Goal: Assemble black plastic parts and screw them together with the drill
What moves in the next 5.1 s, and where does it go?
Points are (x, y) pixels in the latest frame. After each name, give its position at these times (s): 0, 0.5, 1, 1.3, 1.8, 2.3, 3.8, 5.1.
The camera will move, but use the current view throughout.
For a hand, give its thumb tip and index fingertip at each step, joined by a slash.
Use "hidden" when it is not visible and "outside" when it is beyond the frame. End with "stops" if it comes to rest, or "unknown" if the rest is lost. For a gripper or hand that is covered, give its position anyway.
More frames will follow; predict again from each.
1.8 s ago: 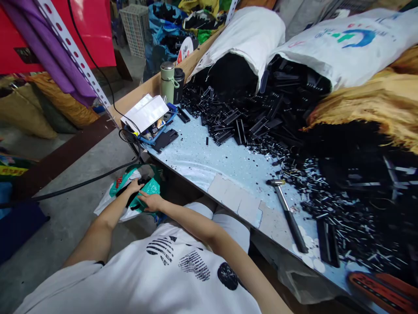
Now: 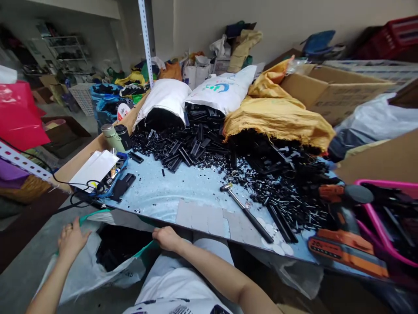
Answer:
white woven sack with green rim: (104, 257) (137, 221) stops
long black plastic plate: hidden hidden hidden (176, 163) (183, 168) (202, 205) (205, 208) (200, 216)
short black plastic hinge piece: hidden hidden hidden hidden hidden (171, 167) (190, 198) (189, 228)
left hand: (88, 229)/(79, 220) (163, 229)/(164, 225) (177, 208)/(178, 206) (166, 169)/(165, 168) (167, 156)/(164, 155) (173, 170)/(170, 166) (191, 200)/(190, 195) (189, 218)/(182, 210)
right hand: (156, 242)/(155, 243) (181, 242)/(178, 239) (182, 187)/(180, 182) (180, 166)/(177, 165) (183, 167)/(184, 165) (208, 207)/(209, 196) (205, 202)/(201, 191) (276, 159)/(275, 160)

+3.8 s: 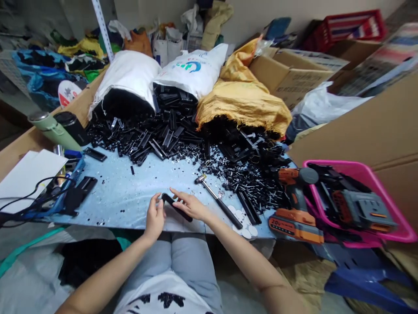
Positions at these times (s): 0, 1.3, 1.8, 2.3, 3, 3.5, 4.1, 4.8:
long black plastic plate: (178, 208) (172, 215) (170, 216) (172, 217) (167, 212) (161, 215) (159, 215) (166, 216)
short black plastic hinge piece: (161, 199) (160, 230) (160, 233) (162, 234) hidden hidden hidden hidden
narrow black plastic arm: hidden hidden hidden hidden (193, 200) (185, 223) (184, 221) (191, 221)
left hand: (161, 202)/(161, 195) (161, 222)/(154, 211) (159, 225)/(153, 215) (161, 221)/(160, 212) (170, 216)/(173, 209) (183, 232)/(180, 213) (180, 229)/(177, 210) (187, 224)/(185, 209)
right hand: (177, 202)/(173, 189) (244, 146)/(244, 146) (229, 157)/(228, 159) unknown

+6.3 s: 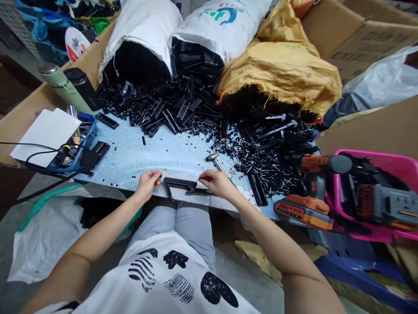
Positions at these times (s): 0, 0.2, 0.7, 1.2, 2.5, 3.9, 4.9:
long black plastic plate: (180, 182) (180, 183) (181, 183) (181, 183) (181, 182) (190, 230) (176, 150)
narrow black plastic arm: (201, 190) (201, 190) (201, 190) (196, 190) (210, 191) (202, 239) (178, 144)
left hand: (162, 171)/(160, 175) (165, 173)/(163, 176) (170, 175)/(168, 174) (168, 190)/(171, 181) (173, 195)/(167, 197) (178, 234)/(199, 215) (133, 121)/(128, 122)
right hand: (202, 180)/(200, 180) (202, 181)/(199, 181) (200, 183)/(196, 186) (195, 194)/(191, 181) (169, 190)/(164, 180) unknown

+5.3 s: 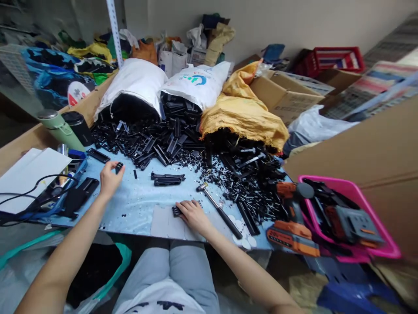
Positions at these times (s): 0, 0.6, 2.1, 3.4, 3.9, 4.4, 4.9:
long black plastic plate: (181, 209) (191, 208) (188, 207) (165, 219) (164, 219) (178, 217) (178, 217)
short black plastic hinge piece: (119, 167) (179, 210) (184, 199) hidden hidden (168, 229) (168, 229)
narrow black plastic arm: hidden hidden hidden (188, 229) (190, 225) (206, 228) (206, 228)
left hand: (125, 168)/(120, 168) (181, 214)/(183, 203) (184, 202)/(188, 191) (186, 236)/(182, 215) (184, 230)/(181, 216) (189, 171)/(188, 167) (190, 170)/(190, 168)
right hand: (180, 216)/(176, 205) (189, 213)/(185, 198) (189, 208)/(192, 189) (195, 234)/(197, 228) (197, 227)/(196, 222) (282, 197)/(284, 187) (222, 180)/(221, 177)

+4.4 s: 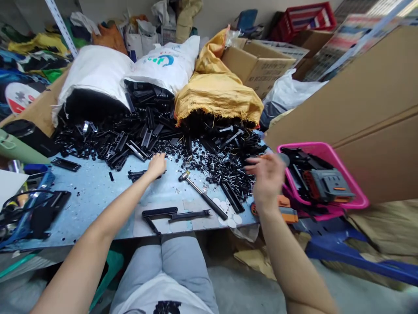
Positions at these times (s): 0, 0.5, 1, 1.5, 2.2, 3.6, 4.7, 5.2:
long black plastic plate: (160, 212) (160, 212) (159, 211) (159, 212) (158, 212) (162, 213) (169, 287) (171, 225)
narrow black plastic arm: (190, 215) (190, 215) (190, 215) (190, 215) (190, 215) (179, 214) (181, 294) (172, 232)
left hand: (165, 162)/(165, 158) (165, 162)/(165, 159) (138, 211)/(132, 209) (143, 217)/(143, 213) (152, 228)/(148, 231) (174, 224)/(170, 211) (141, 269)/(155, 282) (158, 240)/(161, 209)
right hand: (250, 171)/(252, 161) (202, 164)/(201, 161) (196, 168)/(195, 164) (180, 209)/(175, 210) (145, 227)/(138, 215) (180, 223)/(174, 210) (182, 282)/(184, 283) (164, 196)/(163, 184)

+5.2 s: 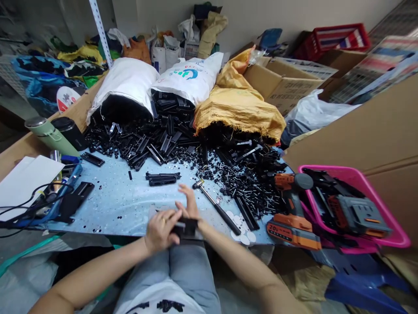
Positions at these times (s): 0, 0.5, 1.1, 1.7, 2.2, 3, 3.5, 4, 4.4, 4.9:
long black plastic plate: (185, 229) (163, 190) stops
narrow black plastic arm: (186, 235) (163, 183) stops
long black plastic plate: hidden (206, 153) (178, 216) (184, 220) (190, 216) (180, 224) (174, 224) (172, 219) (167, 219) (167, 221)
short black plastic hinge piece: hidden hidden (118, 156) (171, 212) (175, 218) (165, 212) hidden hidden hidden hidden
narrow black plastic arm: hidden hidden hidden hidden hidden hidden hidden hidden (207, 205) (191, 232)
grooved black plastic plate: (246, 213) (246, 213) (246, 213) (246, 213) (246, 213) (246, 213) (236, 199) (216, 164) stops
left hand: (176, 240)/(179, 211) (144, 163)/(138, 157) (122, 157)/(119, 154) (166, 217)/(171, 207) (179, 220)/(181, 207) (168, 216)/(167, 203) (173, 224)/(179, 218) (169, 221)/(175, 214) (178, 223)/(181, 216) (187, 237)/(183, 218)
right hand: (182, 199)/(182, 188) (206, 158)/(212, 156) (181, 208)/(185, 197) (185, 210)/(180, 198) (185, 222)/(183, 202) (185, 213)/(182, 199) (234, 201)/(239, 192) unknown

